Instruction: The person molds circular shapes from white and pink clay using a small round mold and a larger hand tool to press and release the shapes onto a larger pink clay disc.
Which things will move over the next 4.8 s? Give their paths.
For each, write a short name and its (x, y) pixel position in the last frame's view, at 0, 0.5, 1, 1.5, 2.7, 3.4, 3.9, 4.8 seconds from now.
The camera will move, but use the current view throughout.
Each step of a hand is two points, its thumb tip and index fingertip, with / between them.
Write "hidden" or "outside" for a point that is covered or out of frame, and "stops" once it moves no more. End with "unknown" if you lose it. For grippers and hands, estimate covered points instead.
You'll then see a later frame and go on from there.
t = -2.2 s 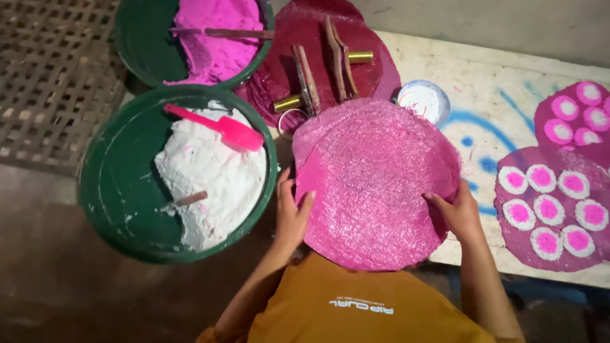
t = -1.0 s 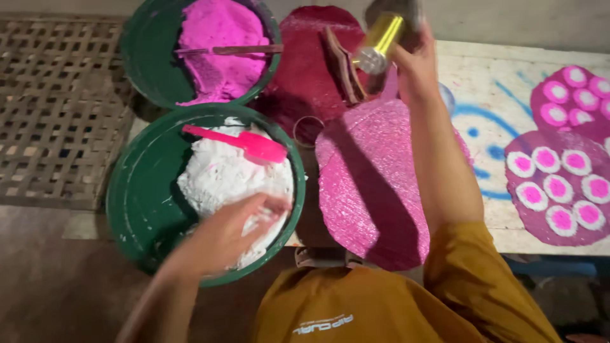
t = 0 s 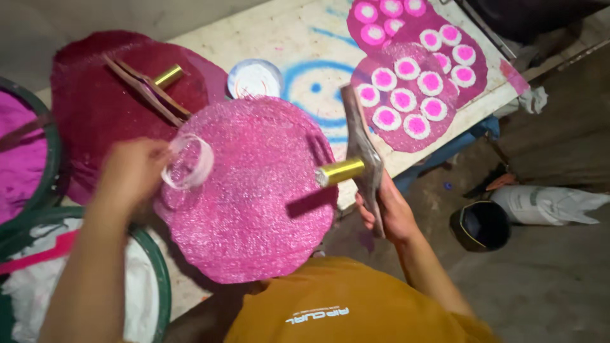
wooden dough press with brass nozzle: (362, 164) (263, 285) outside (295, 284) outside outside outside outside
small round ring mold: (187, 162) (261, 231) stops
wooden-handled knife coated in white dough: outside outside outside hidden hidden outside (54, 332) (150, 340)
left hand: (171, 157)/(169, 149) (319, 273)/(316, 281) outside (352, 305)/(353, 271) (208, 337)/(209, 328) outside outside outside
right hand: (383, 182)/(369, 161) (328, 280)/(296, 214) (434, 333)/(413, 292) (482, 244)/(483, 220) (350, 178)/(345, 167) outside (63, 334)/(49, 342) (158, 340)/(147, 334)

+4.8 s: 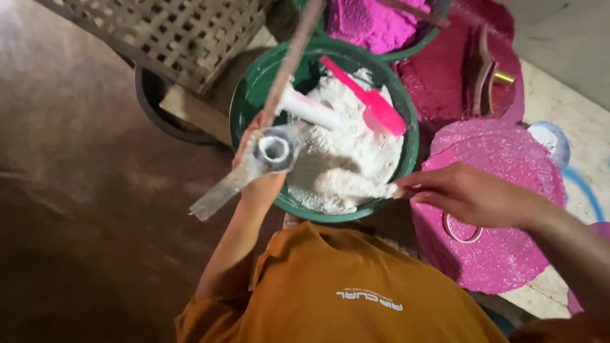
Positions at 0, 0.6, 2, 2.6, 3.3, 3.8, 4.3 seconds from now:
wooden dough press with brass nozzle: (272, 145) (320, 149) (317, 129) (315, 112) (271, 71) (270, 66) (292, 105)
wooden-handled knife coated in white dough: (386, 191) (353, 173) (342, 141) (342, 131) (329, 134) (338, 127) (400, 77)
left hand: (292, 144)/(271, 124) (338, 173)/(341, 136) (335, 145)/(336, 93) (338, 132)/(335, 87) (298, 67)/(284, 31) (288, 87)/(280, 59) (288, 140)/(298, 119)
right hand: (421, 203)/(401, 188) (376, 181)/(366, 164) (376, 158)/(375, 142) (375, 142)/(374, 120) (356, 167)/(346, 146) (364, 152)/(360, 130) (421, 105)/(419, 80)

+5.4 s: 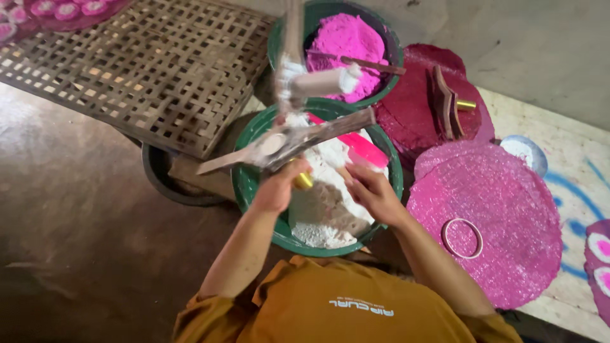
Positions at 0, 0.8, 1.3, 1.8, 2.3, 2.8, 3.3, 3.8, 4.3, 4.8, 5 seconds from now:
wooden dough press with brass nozzle: (281, 138) (213, 143) (425, 243) (479, 257) outside outside outside (512, 249) (502, 216) (484, 217) (487, 207)
small round ring mold: (462, 238) (462, 238) (462, 238) (462, 238) (462, 238) (462, 238) (461, 223) (457, 232) stops
round pink mat: (484, 225) (484, 225) (484, 225) (484, 225) (482, 220) (477, 220) (495, 212) stops
wooden-handled knife coated in white dough: (338, 170) hidden hidden (320, 234) stops
left hand: (306, 162)/(302, 143) (239, 173)/(239, 162) (390, 238)/(401, 224) (479, 279)/(476, 261) (444, 195)/(440, 168) (448, 175)/(445, 160) (452, 208)/(448, 195) (448, 184)/(494, 162) (437, 171)/(449, 165) (419, 176)/(427, 175) (424, 164)/(435, 165)
right hand: (347, 180)/(339, 172) (345, 212)/(339, 174) (525, 244)/(544, 162) (534, 290)/(561, 243) (584, 317)/(574, 276) outside (590, 317)/(588, 279) (561, 270)/(507, 295) (546, 226)/(542, 263) (527, 229)/(531, 261) (530, 224)/(516, 236)

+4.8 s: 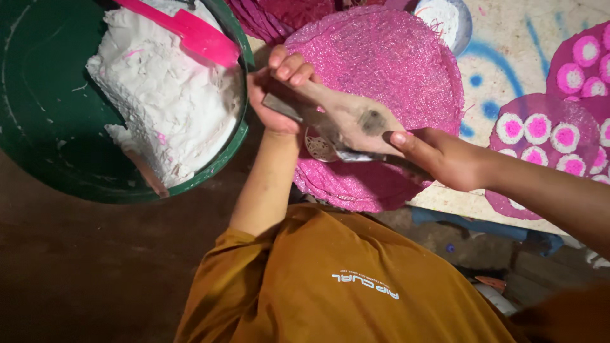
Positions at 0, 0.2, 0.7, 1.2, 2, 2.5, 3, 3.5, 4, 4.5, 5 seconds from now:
wooden dough press with brass nozzle: (348, 122) (351, 108) (352, 128) (464, 140) (469, 147) (452, 131) (366, 103) (352, 108) (341, 99) (432, 111) (488, 154)
small round ring mold: (326, 141) (326, 141) (326, 141) (328, 143) (328, 102) (329, 122) (332, 127) (332, 127) (332, 127) (332, 127) (356, 84)
left hand: (263, 70)/(273, 68) (265, 51)/(280, 51) (264, 72)/(292, 65) (335, 169)/(322, 107) (292, 118)/(277, 70) (318, 152)/(324, 136) (257, 13)/(305, 28) (261, 49)/(287, 65) (248, 26)/(274, 51) (340, 145)/(319, 82) (362, 125)/(363, 34)
right hand: (393, 134)/(404, 167) (395, 127)/(393, 139) (397, 143)/(407, 178) (521, 185)/(459, 163) (512, 195)/(437, 173) (500, 179)/(429, 162) (413, 111)/(410, 153) (391, 121)/(400, 148) (377, 119)/(374, 116) (478, 145)/(442, 171) (500, 209)/(446, 190)

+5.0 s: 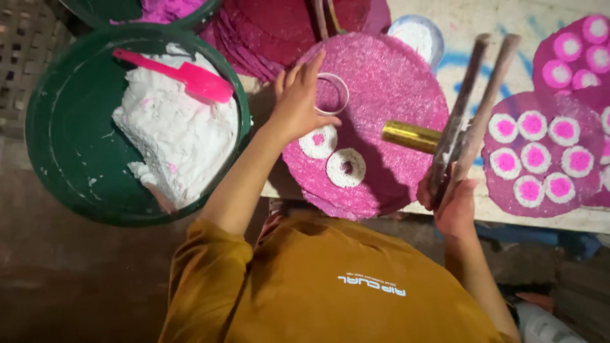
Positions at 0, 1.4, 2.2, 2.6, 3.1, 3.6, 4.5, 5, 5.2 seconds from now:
wooden dough press with brass nozzle: (459, 138) (78, 145) (22, 145) (28, 143) (75, 145) (93, 133) (71, 122) (17, 108) (62, 93)
wooden-handled knife coated in white dough: (156, 192) hidden (123, 140) (184, 164) (157, 114) (95, 128) (72, 128) (124, 135) (129, 110)
left hand: (342, 130)/(327, 54) (102, 177)/(132, 168) (56, 145)/(3, 133) (55, 135)/(9, 126) (107, 143)/(36, 99) (127, 149)/(86, 111) (84, 123)/(40, 94) (50, 100)/outside (88, 104)/(36, 75)
right hand: (479, 186)/(432, 179) (92, 38)/outside (149, 125)/(157, 124) (204, 166)/(180, 171) (187, 105)/(187, 103) (161, 125)/(131, 114) (127, 129)/(112, 117) (157, 142)/(144, 125) (146, 116)/(139, 98)

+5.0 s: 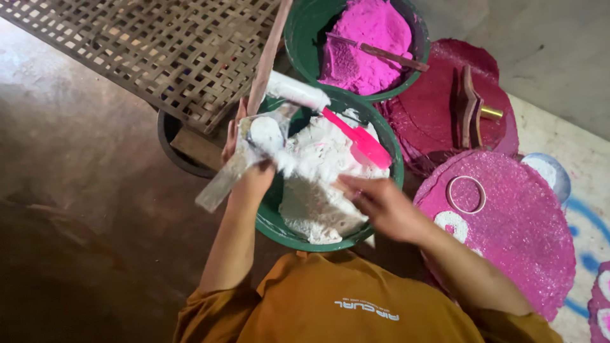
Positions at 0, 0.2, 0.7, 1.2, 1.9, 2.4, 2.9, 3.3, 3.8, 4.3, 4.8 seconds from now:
wooden dough press with brass nozzle: (262, 131) (285, 129) (290, 124) (433, 251) (554, 273) outside (607, 264) (553, 265) (511, 216) (513, 213) (493, 221)
small round ring mold: (466, 194) (466, 194) (466, 194) (466, 194) (466, 194) (466, 194) (470, 234) (485, 232) stops
round pink mat: (496, 231) (496, 231) (496, 231) (496, 231) (519, 247) (508, 247) (520, 236) stops
wooden-handled knife coated in white dough: (326, 179) (333, 160) (326, 219) stops
left hand: (284, 133)/(265, 106) (296, 142)/(278, 111) (296, 159)/(297, 145) (417, 271)/(421, 234) (483, 231)/(484, 194) (434, 240)/(417, 204) (458, 255)/(472, 228) (500, 174)/(551, 158) (446, 160)/(463, 156) (448, 155)/(465, 157) (438, 159)/(456, 164)
right hand: (350, 195)/(342, 176) (343, 170)/(340, 153) (351, 192)/(336, 155) (539, 306)/(556, 283) outside/(536, 300) outside/(579, 298) outside/(563, 276) (609, 286)/(528, 302) (558, 237)/(527, 269) (556, 236)/(545, 268) (533, 247)/(522, 274)

